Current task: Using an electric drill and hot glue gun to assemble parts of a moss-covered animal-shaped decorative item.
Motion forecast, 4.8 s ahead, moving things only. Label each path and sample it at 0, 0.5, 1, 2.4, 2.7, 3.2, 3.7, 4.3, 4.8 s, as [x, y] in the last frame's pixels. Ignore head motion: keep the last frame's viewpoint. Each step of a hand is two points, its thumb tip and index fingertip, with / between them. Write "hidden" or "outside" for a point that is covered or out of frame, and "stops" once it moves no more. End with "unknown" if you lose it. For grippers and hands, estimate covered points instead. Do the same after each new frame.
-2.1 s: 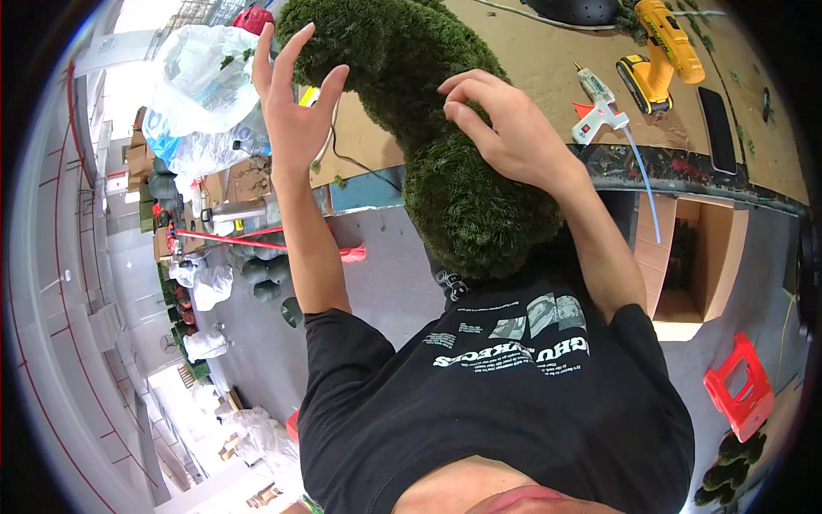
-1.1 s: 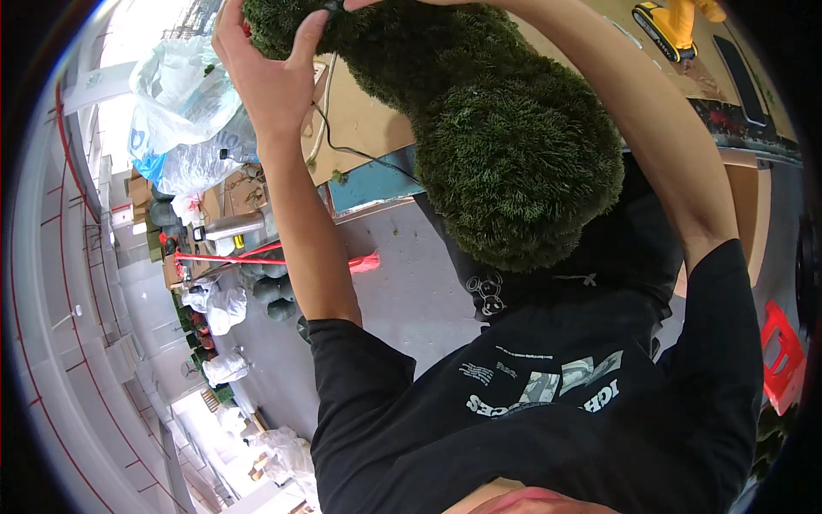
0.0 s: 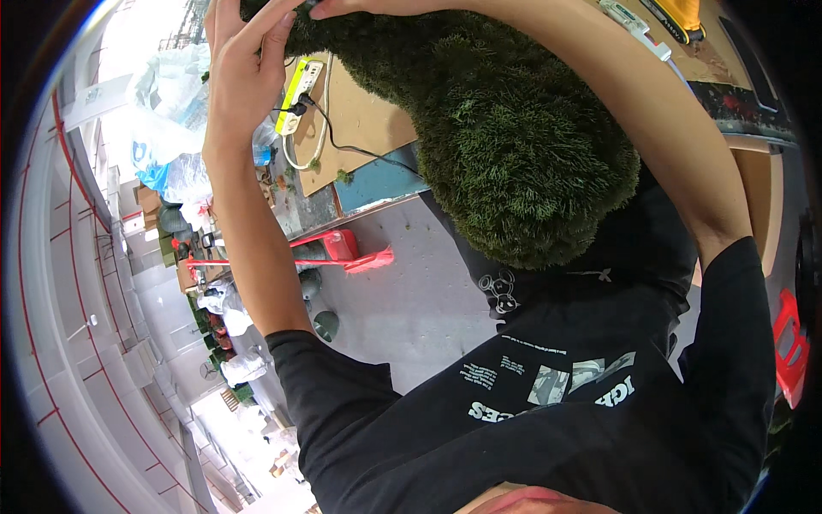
moss-covered animal figure: [473, 84] [462, 93] [462, 88] [457, 74] [452, 66] [445, 73] [444, 107] [436, 115] [434, 120]
yellow cordless drill: [678, 18] [678, 18] [678, 18] [678, 18] outside [665, 40] [507, 91] [490, 84] [487, 85]
left hand: [284, 12]/outside [291, 17]/outside [286, 18]/outside [313, 29]/[295, 20] [309, 30]/[295, 20] [317, 28]/[296, 18] [322, 27]/[301, 15] stops
right hand: [321, 5]/outside [321, 22]/outside [329, 12]/outside [697, 44]/[705, 28] unknown

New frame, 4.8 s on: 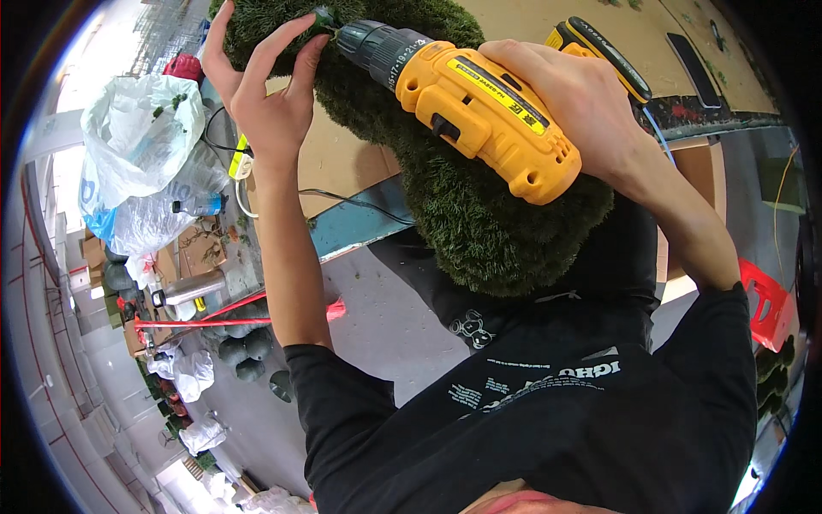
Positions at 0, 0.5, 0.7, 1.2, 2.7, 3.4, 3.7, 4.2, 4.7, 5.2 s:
moss-covered animal figure: [430, 148] [428, 148] [416, 156] [412, 156] [435, 169] [450, 96] [450, 96] [450, 96] [445, 107] [446, 117]
yellow cordless drill: [488, 113] [485, 116] [478, 124] [465, 125] [464, 91] [695, 49] [647, 18] outside stops
right hand: [501, 102]/[485, 53] [488, 108]/[472, 60] [495, 104]/[481, 56] [497, 104]/[501, 72] [486, 81]/[483, 50] [648, 45]/[646, 25] outside outside [643, 87]/[637, 90] [371, 44]/[348, 31]

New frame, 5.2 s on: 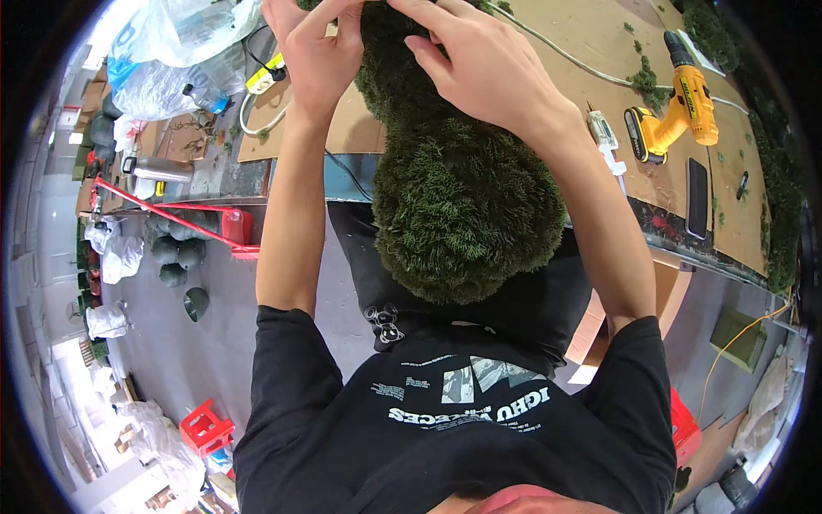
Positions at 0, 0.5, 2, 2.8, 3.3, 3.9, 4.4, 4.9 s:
white hot glue gun: [604, 139] [604, 139] [670, 144] [463, 66] [462, 64] [460, 65] stops
left hand: outside outside [385, 12]/outside [383, 20]/outside stops
right hand: [415, 40]/[405, 21] [433, 54]/[423, 33] [644, 158]/[629, 129] [478, 75]/[479, 45] [465, 75]/[485, 49] [465, 74]/[487, 51] [467, 75]/[487, 52] [476, 75]/[487, 55]

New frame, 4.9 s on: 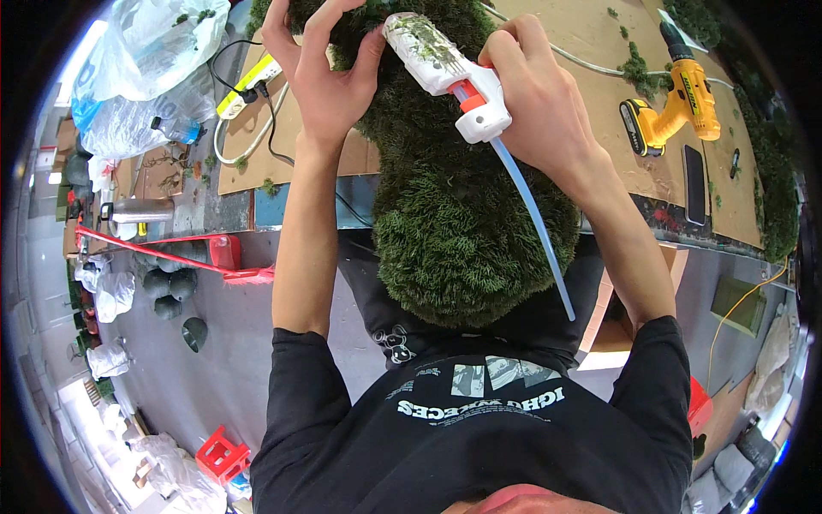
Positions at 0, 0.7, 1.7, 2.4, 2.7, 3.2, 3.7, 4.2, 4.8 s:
moss-covered animal figure: [443, 141] [441, 141] [438, 142] [438, 141] [448, 134] [450, 117] [452, 118] [445, 119] [459, 120]
white hot glue gun: [448, 73] [449, 76] [447, 79] [449, 77] [576, 86] [575, 118] stops
left hand: [362, 30]/outside [362, 28]/outside [361, 28]/outside [363, 28]/outside [377, 30]/[352, 4] [363, 30]/[330, 4] [359, 26]/[317, 2] [355, 31]/[318, 3] [373, 26]/outside
right hand: [476, 84]/[490, 62] [476, 88]/[486, 59] [475, 90]/[485, 61] [477, 90]/[488, 61] [559, 104]/[572, 74] [585, 138]/[579, 107] [611, 77]/[613, 75] [612, 64]/[609, 62] [628, 70]/[610, 66]

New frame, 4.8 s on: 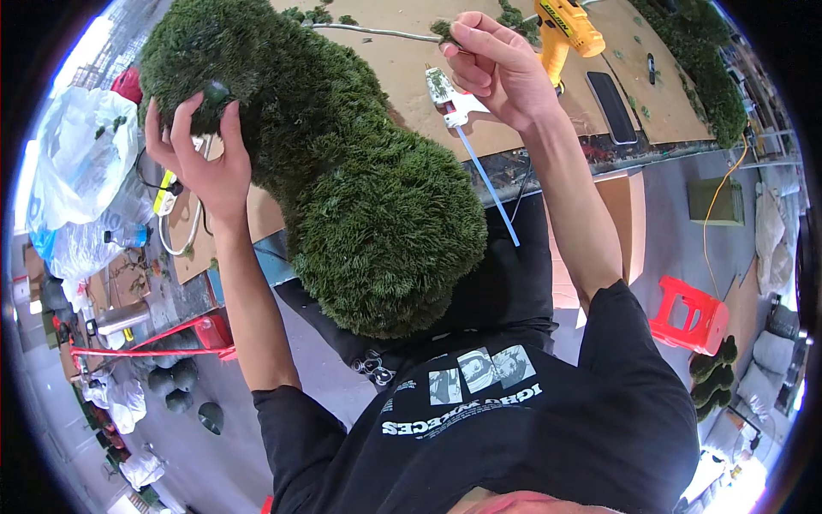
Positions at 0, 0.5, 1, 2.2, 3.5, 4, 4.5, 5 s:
moss-covered animal figure: [334, 152] [322, 172] [321, 177] [320, 181] [311, 182] [312, 181] [315, 175] [322, 174]
small green moss sprig: [443, 31] [361, 63] [247, 92] hidden hidden hidden hidden hidden
left hand: [233, 103]/[201, 92] [242, 96]/[200, 85] [233, 102]/[202, 84] [232, 101]/[202, 88] [208, 96]/[203, 87] [225, 93]/[204, 88] [211, 95]/[202, 88] [208, 96]/[201, 86]
right hand: [467, 29]/[450, 34] [382, 60]/[358, 57] [254, 80]/[257, 75] [242, 81]/[247, 76] [239, 75]/outside [240, 79]/outside [236, 79]/outside [242, 76]/outside

